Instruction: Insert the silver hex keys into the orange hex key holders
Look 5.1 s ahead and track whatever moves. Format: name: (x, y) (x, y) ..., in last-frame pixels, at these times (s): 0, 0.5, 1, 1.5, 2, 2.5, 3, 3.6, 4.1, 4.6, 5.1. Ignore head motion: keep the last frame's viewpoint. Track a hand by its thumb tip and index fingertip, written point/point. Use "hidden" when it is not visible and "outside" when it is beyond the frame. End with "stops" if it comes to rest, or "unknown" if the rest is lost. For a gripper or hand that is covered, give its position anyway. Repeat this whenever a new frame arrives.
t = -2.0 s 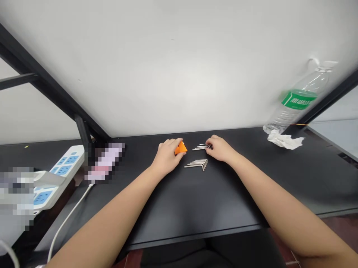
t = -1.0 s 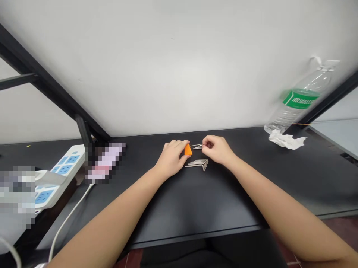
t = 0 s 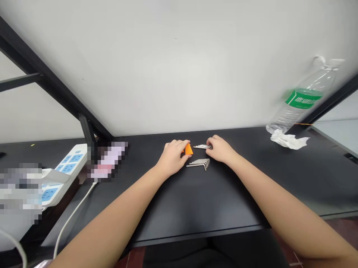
orange hex key holder: (189, 150) (195, 152) (186, 150) (185, 148) (194, 153) (188, 150) (186, 149) (182, 150) (181, 148) (185, 150) (190, 153)
small silver hex key: hidden (198, 146) (203, 142) (208, 143) hidden hidden hidden hidden hidden hidden hidden
small silver hex key: hidden hidden hidden hidden (197, 148) (212, 142) (206, 143) hidden hidden hidden hidden
large silver hex key: (196, 165) (196, 165) (196, 165) (196, 165) (196, 165) (196, 165) (196, 165) (196, 165) (196, 167) (197, 152) (192, 158)
left hand: (190, 154)/(191, 144) (196, 158)/(197, 145) (187, 153)/(189, 144) (186, 152)/(189, 141) (193, 157)/(198, 145) (187, 154)/(190, 142) (186, 153)/(189, 141) (184, 154)/(186, 142) (182, 153)/(185, 142) (186, 155)/(188, 144) (191, 160)/(194, 149)
right hand: (209, 149)/(208, 148) (200, 148)/(199, 149) (211, 145)/(207, 143) (212, 143)/(209, 144) (199, 148)/(196, 149) (218, 141)/(215, 143) (206, 146)/(207, 145) (207, 155)/(207, 157) (207, 166)/(207, 168) (207, 151)/(202, 153) (201, 161)/(199, 159)

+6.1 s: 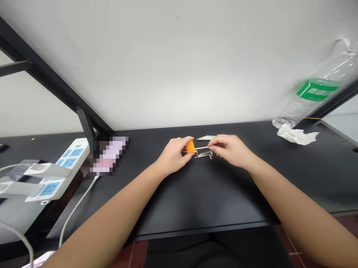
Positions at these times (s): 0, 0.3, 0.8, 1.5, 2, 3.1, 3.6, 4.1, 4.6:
orange hex key holder: (191, 147) (193, 148) (194, 149) (189, 146) (192, 149) (196, 153) (190, 147) stops
silver hex key: (202, 147) (200, 150) (199, 151) (194, 148) hidden hidden hidden hidden hidden
silver hex key: (204, 156) (204, 156) (205, 157) (205, 158) (202, 148) (202, 155) hidden hidden hidden
left hand: (193, 153)/(195, 141) (194, 154)/(196, 142) (195, 155)/(197, 143) (190, 152)/(192, 140) (193, 155)/(196, 142) (197, 159)/(200, 147) (192, 153)/(193, 140) (192, 154)/(194, 141) (193, 155)/(196, 143)
right hand: (213, 148)/(210, 150) (208, 150)/(203, 151) (209, 151)/(205, 153) (215, 160)/(214, 161) (211, 148)/(207, 151) (202, 156)/(202, 154) (210, 155)/(208, 156) (212, 156)/(211, 160) (209, 149)/(205, 152)

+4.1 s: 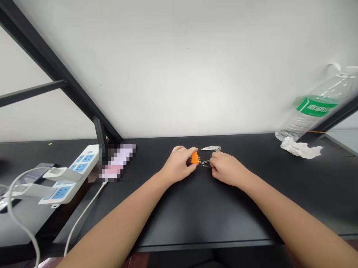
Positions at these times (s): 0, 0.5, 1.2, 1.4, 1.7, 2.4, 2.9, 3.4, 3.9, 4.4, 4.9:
orange hex key holder: (195, 158) (196, 159) (198, 162) (198, 162) (199, 162) (203, 165) (197, 160) (197, 161) (199, 162) (201, 165) (203, 168)
silver hex key: (208, 166) (204, 158) (206, 159) (206, 159) (207, 159) (207, 163) hidden hidden hidden hidden hidden
left hand: (196, 163)/(199, 151) (198, 165)/(201, 153) (200, 168)/(202, 155) (200, 168)/(202, 155) (200, 167)/(203, 154) (204, 171)/(206, 158) (199, 166)/(201, 153) (200, 166)/(201, 153) (200, 168)/(203, 155) (202, 172)/(205, 158) (204, 173)/(207, 161)
right hand: (216, 167)/(215, 170) (213, 159)/(210, 162) (216, 160)/(211, 164) (216, 160)/(212, 165) (216, 160)/(211, 164) (212, 163)/(208, 167) (215, 162)/(212, 164) (218, 167)/(217, 169) (216, 162)/(215, 166) (216, 160)/(213, 165) (207, 163)/(209, 163)

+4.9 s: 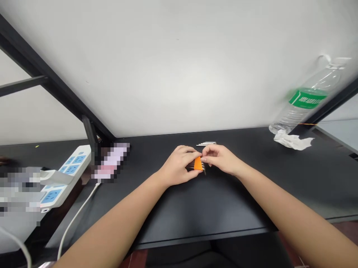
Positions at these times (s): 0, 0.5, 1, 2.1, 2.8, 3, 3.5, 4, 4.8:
orange hex key holder: (198, 164) (190, 156) (191, 156) (193, 157) (194, 159) (197, 161) (194, 158) stops
left hand: (199, 169)/(202, 156) (192, 161)/(193, 148) (193, 162)/(194, 147) (195, 164)/(196, 152) (196, 165)/(198, 152) (199, 168)/(200, 154) (196, 165)/(198, 149) (194, 163)/(197, 153) (195, 164)/(195, 153)
right hand: (202, 158)/(203, 159) (209, 156)/(208, 159) (211, 157)/(211, 161) (212, 158)/(212, 160) (208, 155)/(206, 160) (205, 156)/(203, 159) (202, 154)/(204, 156) (214, 162)/(214, 163) (210, 158)/(211, 161)

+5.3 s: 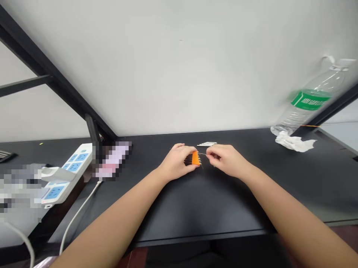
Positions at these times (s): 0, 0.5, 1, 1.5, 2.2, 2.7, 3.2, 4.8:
orange hex key holder: (195, 159) (199, 162) (198, 168) (197, 171) stops
orange hex key holder: hidden hidden (181, 147) (184, 151) (182, 151) (188, 148) (192, 150) (190, 153)
large silver hex key: hidden hidden (205, 145) (206, 147) (206, 155) (200, 151) (200, 154) (199, 154)
left hand: (197, 165)/(197, 153) (202, 170)/(203, 155) (202, 176)/(203, 163) (191, 156)/(191, 151) (185, 155)/(184, 146) (192, 155)/(190, 142) (196, 158)/(194, 144) (193, 159)/(194, 149)
right hand: (212, 157)/(213, 161) (208, 156)/(206, 160) (203, 155)/(206, 159) (214, 150)/(211, 149) (215, 154)/(211, 155) (208, 151)/(204, 152) (206, 154)/(202, 154) (208, 152)/(203, 157)

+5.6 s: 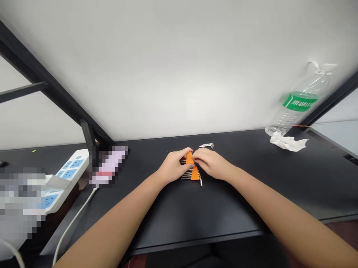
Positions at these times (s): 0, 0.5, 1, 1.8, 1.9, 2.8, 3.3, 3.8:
silver hex key: hidden (205, 146) (207, 151) (196, 156) (197, 156) (197, 160) stops
left hand: (194, 164)/(195, 158) (192, 161)/(192, 151) (192, 161)/(191, 150) (194, 163)/(194, 153) (194, 163)/(194, 153) (196, 165)/(196, 158) (197, 166)/(197, 156) (196, 163)/(195, 154)
right hand: (198, 160)/(193, 163) (209, 148)/(206, 148) (213, 151)/(212, 154) (204, 156)/(200, 159) (205, 155)/(200, 158) (195, 159)/(197, 162) (197, 158)/(200, 164) (195, 156)/(196, 163)

